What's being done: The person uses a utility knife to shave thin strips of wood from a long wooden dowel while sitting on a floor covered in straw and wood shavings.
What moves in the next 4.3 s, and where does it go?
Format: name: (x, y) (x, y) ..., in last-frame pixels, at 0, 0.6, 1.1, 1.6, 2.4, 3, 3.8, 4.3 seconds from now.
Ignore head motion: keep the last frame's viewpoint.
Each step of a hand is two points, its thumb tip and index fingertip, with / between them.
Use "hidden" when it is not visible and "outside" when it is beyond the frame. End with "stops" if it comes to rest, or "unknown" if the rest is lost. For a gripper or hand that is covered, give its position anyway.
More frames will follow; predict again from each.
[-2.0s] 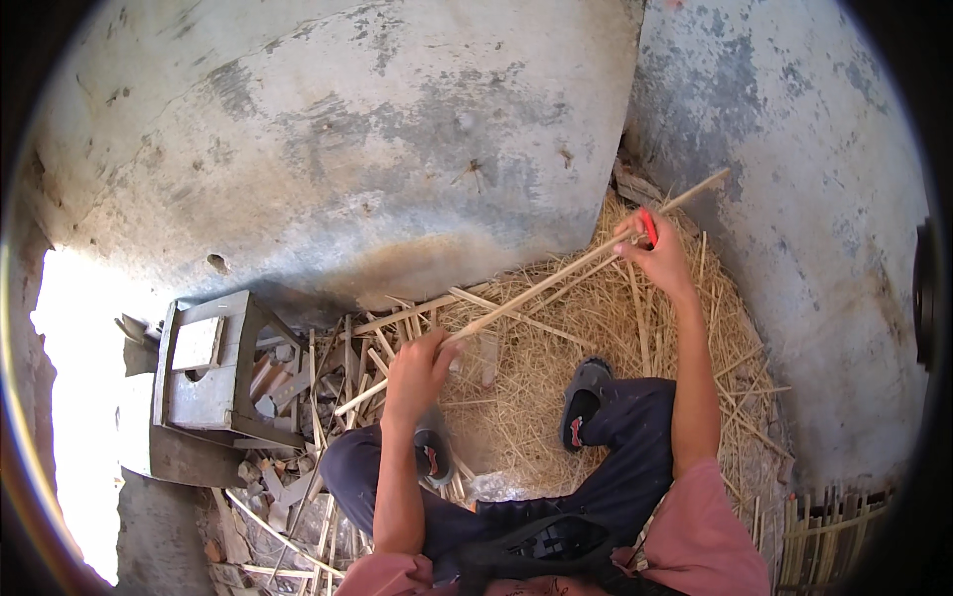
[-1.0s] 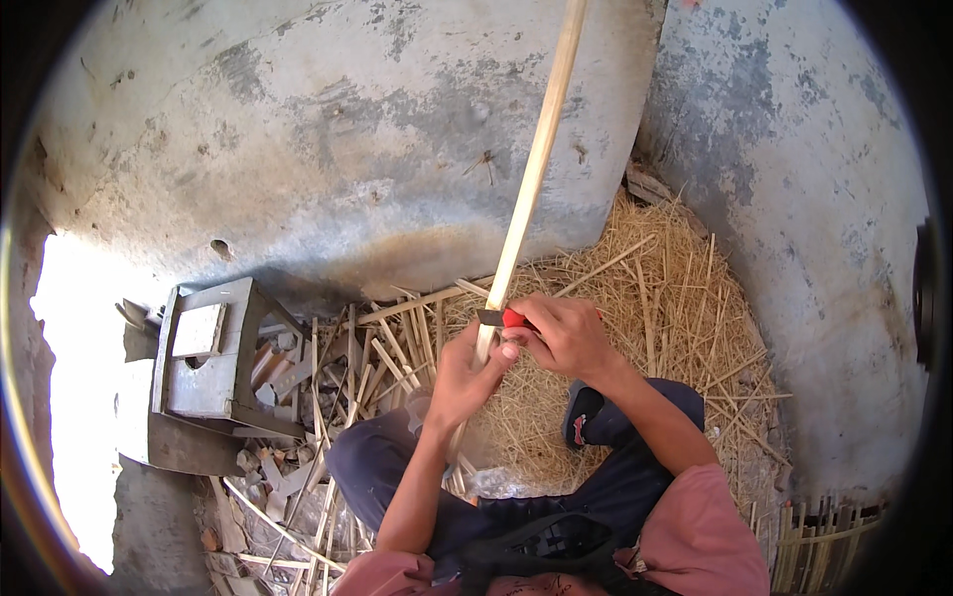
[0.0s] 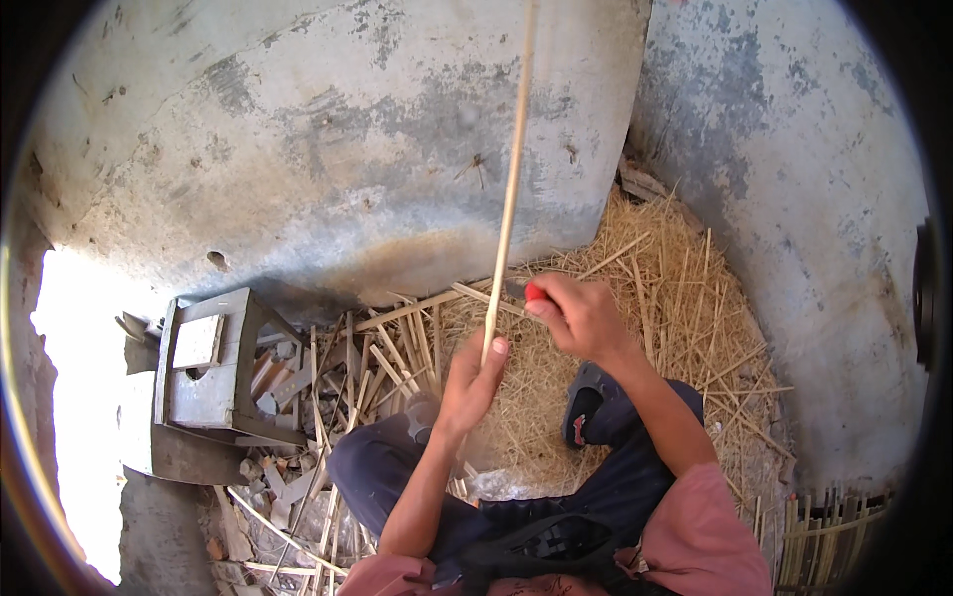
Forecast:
long wooden stick: (505, 238) (477, 240) (482, 239) (484, 237) (511, 229) (492, 235) (551, 238) (525, 237)
red utility knife: (535, 294) (495, 331) (495, 331) (495, 326) (532, 264) (501, 321) (584, 256) (540, 281)
left hand: (501, 339)/(505, 357) (512, 345)/(491, 332) (516, 342)/(481, 332) (513, 338)/(482, 332) (507, 334)/(491, 344) (504, 333)/(490, 329) (518, 342)/(508, 348) (512, 342)/(490, 328)
right hand: (528, 303)/(536, 292) (491, 346)/(496, 324) (492, 349)/(500, 328) (492, 341)/(499, 321) (524, 276)/(535, 268) (506, 330)/(504, 318) (556, 258)/(552, 251) (511, 293)/(518, 276)

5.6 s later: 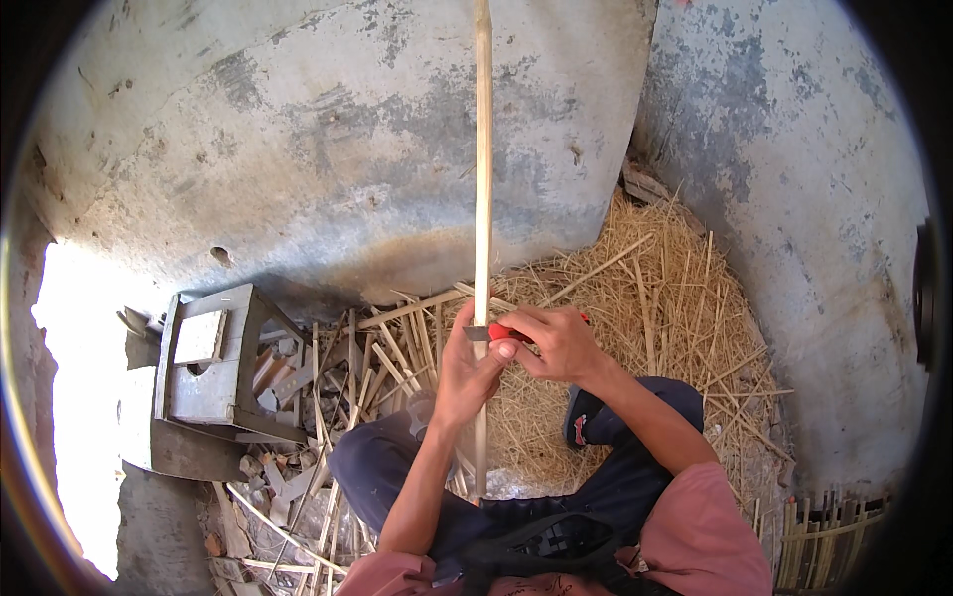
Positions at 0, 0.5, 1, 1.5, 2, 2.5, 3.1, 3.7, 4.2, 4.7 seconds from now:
long wooden stick: (482, 238) (494, 236) (506, 232) (506, 220) (543, 230) (502, 225) (491, 235) (479, 242) (492, 241) (496, 240)
red utility knife: (499, 331) (504, 323) (516, 304) (519, 275) (604, 119) (545, 265) (559, 283) (510, 338) stops
left hand: (513, 340)/(484, 293) (512, 337)/(494, 305) (518, 341)/(501, 303) (511, 333)/(491, 293) (522, 354)/(506, 313) (504, 339)/(495, 300) (507, 339)/(469, 313) (522, 355)/(475, 314) (520, 352)/(480, 321) (513, 347)/(477, 326)
right hand: (499, 346)/(502, 325) (506, 337)/(506, 319) (510, 316)/(515, 298) (508, 290)/(517, 273) (595, 122)/(597, 123) (540, 279)/(536, 264) (552, 290)/(556, 269) (499, 361)/(511, 329) (501, 357)/(509, 332) (503, 348)/(508, 329)

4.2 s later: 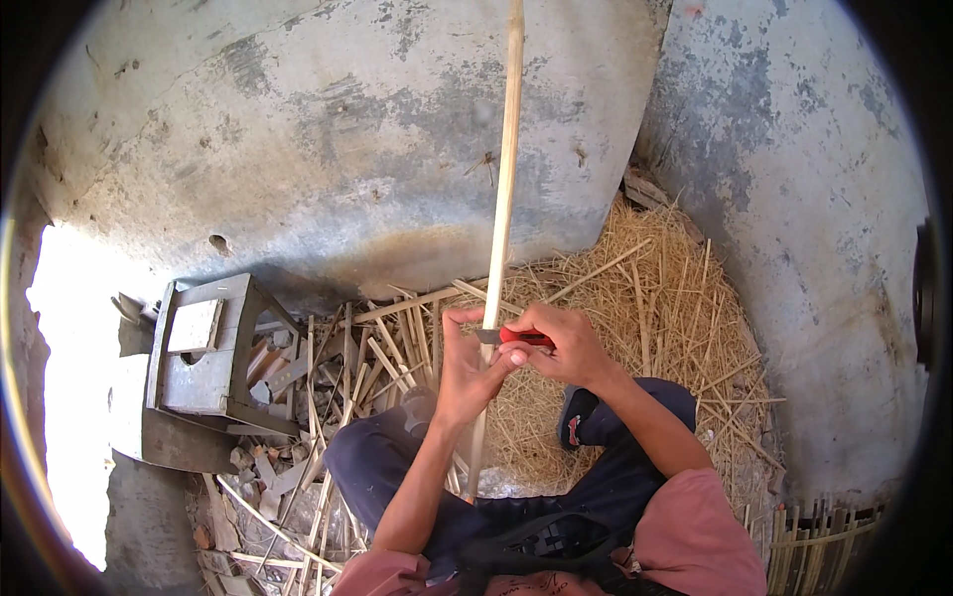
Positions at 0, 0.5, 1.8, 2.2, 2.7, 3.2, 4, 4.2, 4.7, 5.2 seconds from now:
long wooden stick: (500, 238) (503, 237) (495, 237) (495, 235) (506, 235) (529, 232) (498, 236) stops
red utility knife: (512, 337) (510, 330) (503, 332) (500, 328) (514, 304) (580, 256) (508, 329) (507, 330) (505, 328) (503, 323)
left hand: (524, 350)/(484, 318) (517, 345)/(481, 322) (510, 339)/(473, 311) (504, 334)/(469, 318) (508, 332)/(478, 321) (517, 339)/(496, 326) (517, 341)/(481, 317) (516, 339)/(480, 313) (511, 336)/(475, 320) (510, 333)/(470, 324)
right hand: (505, 354)/(513, 329) (507, 345)/(513, 326) (516, 346)/(503, 319) (513, 343)/(503, 313) (519, 320)/(518, 291) (576, 265)/(575, 246) (516, 344)/(506, 317) (517, 344)/(505, 318) (516, 342)/(507, 315) (509, 337)/(506, 309)

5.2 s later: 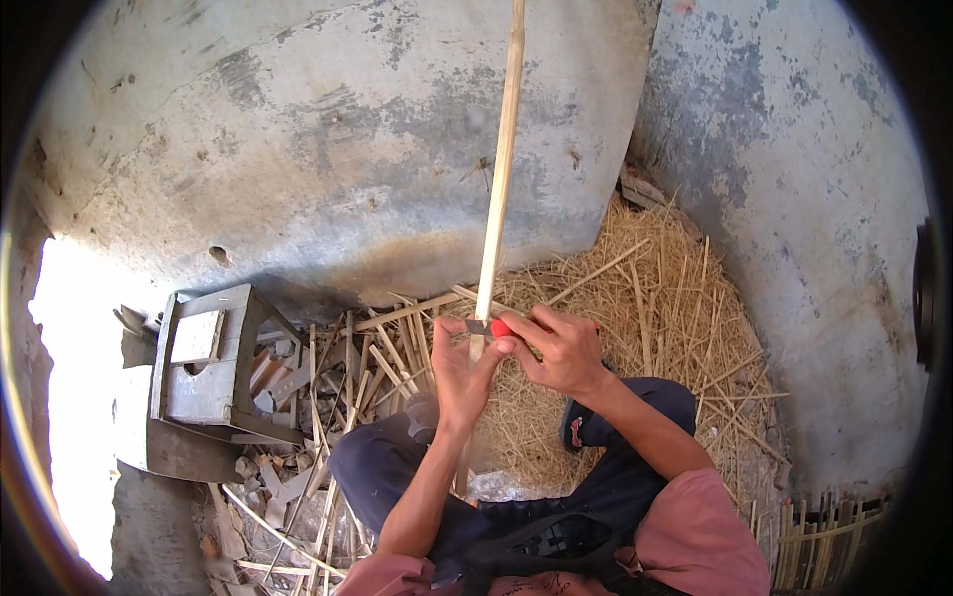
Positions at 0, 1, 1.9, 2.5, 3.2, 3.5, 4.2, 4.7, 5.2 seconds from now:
long wooden stick: (493, 238) (557, 226) (455, 238) (539, 238) (519, 236) (502, 237) (502, 236) (501, 234) (478, 236)
red utility knife: (500, 328) (620, 153) (522, 302) (569, 287) (526, 329) (519, 332) (514, 326) (515, 321) (499, 328)
left hand: (508, 337)/(468, 329) (523, 348)/(501, 345) (483, 338)/(479, 308) (533, 335)/(524, 312) (541, 342)/(509, 310) (531, 340)/(504, 297) (522, 333)/(502, 300) (519, 329)/(503, 301) (507, 335)/(481, 296)
right hand: (506, 341)/(503, 314) (606, 143)/(604, 144) (513, 314)/(511, 298) (535, 301)/(537, 289) (523, 347)/(523, 322) (520, 346)/(514, 319) (516, 341)/(507, 305) (517, 334)/(510, 301) (503, 341)/(492, 311)

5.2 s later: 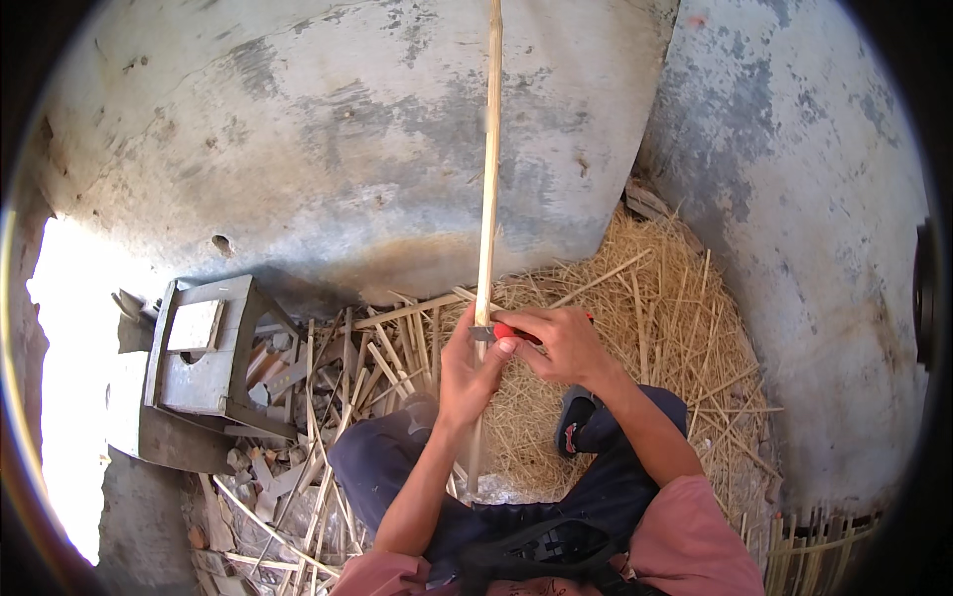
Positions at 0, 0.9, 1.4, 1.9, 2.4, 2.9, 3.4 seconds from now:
long wooden stick: (487, 238) (455, 239) (487, 240) (502, 238) (496, 237) stops
red utility knife: (503, 331) (483, 318) (498, 325) (509, 325) (507, 322) (507, 318) (507, 328)
left hand: (512, 338)/(487, 298) (483, 324)/(470, 299) (500, 332)/(482, 302) (512, 331)/(500, 302) (505, 328)/(504, 312) (506, 328)/(499, 311) (516, 333)/(491, 298)
right hand: (507, 344)/(497, 314) (485, 332)/(478, 304) (498, 337)/(495, 313) (510, 339)/(508, 310) (504, 334)/(503, 302) (503, 332)/(507, 306) (511, 338)/(506, 318)

